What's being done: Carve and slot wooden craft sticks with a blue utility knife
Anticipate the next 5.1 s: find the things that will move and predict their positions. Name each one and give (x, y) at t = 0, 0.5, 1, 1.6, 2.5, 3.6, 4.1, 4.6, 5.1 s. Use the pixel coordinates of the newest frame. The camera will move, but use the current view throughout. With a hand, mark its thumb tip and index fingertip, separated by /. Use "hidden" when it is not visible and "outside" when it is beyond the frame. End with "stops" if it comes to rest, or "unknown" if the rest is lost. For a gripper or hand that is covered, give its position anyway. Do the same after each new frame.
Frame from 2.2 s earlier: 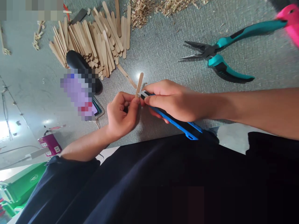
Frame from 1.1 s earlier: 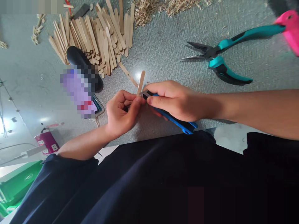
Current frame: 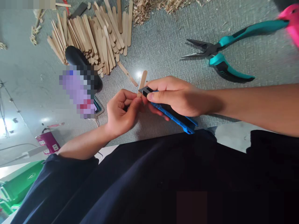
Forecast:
blue and black utility knife: (168, 111) (168, 113) (167, 113) (171, 119) (176, 115) (173, 111) (170, 111) stops
right hand: (142, 100)/(147, 106) (145, 100)/(155, 108) (145, 100)/(154, 107) (146, 104)/(156, 110) (145, 104)/(155, 111) (143, 103)/(149, 108) (144, 98)/(150, 105) (145, 101)/(155, 110) (144, 99)/(153, 107)

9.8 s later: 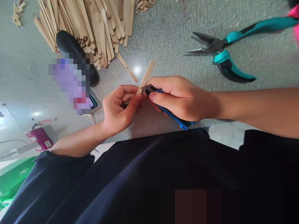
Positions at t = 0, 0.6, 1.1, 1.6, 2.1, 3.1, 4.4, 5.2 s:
blue and black utility knife: (167, 108) (168, 109) (172, 110) (172, 108) (172, 108) (174, 109) (171, 103) (169, 104)
left hand: (148, 93)/(141, 97) (146, 97)/(142, 98) (142, 96)/(141, 98) (144, 94)/(144, 99) (145, 93)/(140, 98) (146, 99)/(145, 98) (143, 95)/(143, 97) (142, 96)/(139, 85)
right hand: (147, 97)/(154, 105) (147, 96)/(155, 102) (147, 98)/(158, 106) (147, 97)/(156, 107) (148, 97)/(154, 106) (150, 95)/(158, 105) (147, 94)/(148, 102) (148, 92)/(153, 102)

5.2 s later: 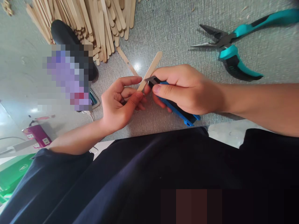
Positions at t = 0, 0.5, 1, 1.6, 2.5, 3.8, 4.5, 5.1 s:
blue and black utility knife: (171, 101) (172, 89) (172, 93) (173, 105) (175, 109) (175, 109) (175, 106) (173, 105)
wooden craft stick: (149, 72) (139, 69) (146, 71) (149, 75) (146, 77) (141, 77) (144, 72) (144, 73)
left hand: (144, 94)/(140, 82) (138, 92)/(129, 78) (143, 92)/(139, 82) (147, 90)/(143, 94) (143, 92)/(140, 95) (143, 91)/(138, 97) (148, 91)/(138, 95) (149, 90)/(137, 94)
right hand: (150, 89)/(154, 100) (152, 72)/(152, 78) (152, 79)/(150, 87) (151, 93)/(157, 102) (150, 94)/(161, 102) (141, 96)/(154, 105) (143, 97)/(151, 103) (144, 95)/(153, 104)

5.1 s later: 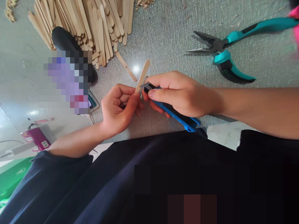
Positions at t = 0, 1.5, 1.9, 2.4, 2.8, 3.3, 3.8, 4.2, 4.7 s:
blue and black utility knife: (170, 108) (174, 118) (176, 118) (173, 111) (169, 105) (170, 107) (168, 105) (168, 108) (167, 105)
wooden craft stick: (142, 77) (144, 85) (143, 86) (143, 81) (140, 78) (142, 80) (140, 78) (132, 75) (137, 77)
left hand: (146, 94)/(136, 97) (137, 102)/(139, 104) (141, 103)/(141, 106) (144, 98)/(139, 103) (142, 93)/(138, 96) (144, 95)/(139, 98) (144, 93)/(138, 97) (137, 89)/(130, 96) (141, 91)/(135, 97)
right hand: (142, 98)/(151, 107) (147, 101)/(160, 110) (147, 102)/(156, 113) (146, 99)/(151, 108) (144, 93)/(146, 99) (145, 97)/(151, 105) (145, 93)/(145, 101) (146, 98)/(147, 104) (145, 95)/(149, 102)

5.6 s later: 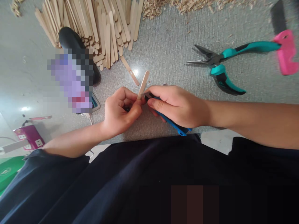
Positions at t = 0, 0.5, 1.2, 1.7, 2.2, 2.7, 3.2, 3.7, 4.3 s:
blue and black utility knife: (167, 115) (172, 122) (173, 120) (171, 115) (169, 115) (169, 114) (169, 113) (171, 120) (171, 117)
left hand: (145, 99)/(137, 104) (142, 104)/(136, 108) (142, 101)/(136, 107) (150, 96)/(136, 103) (147, 97)/(136, 102) (148, 98)/(137, 103) (148, 96)/(137, 102) (148, 99)/(138, 106) (144, 98)/(139, 105)

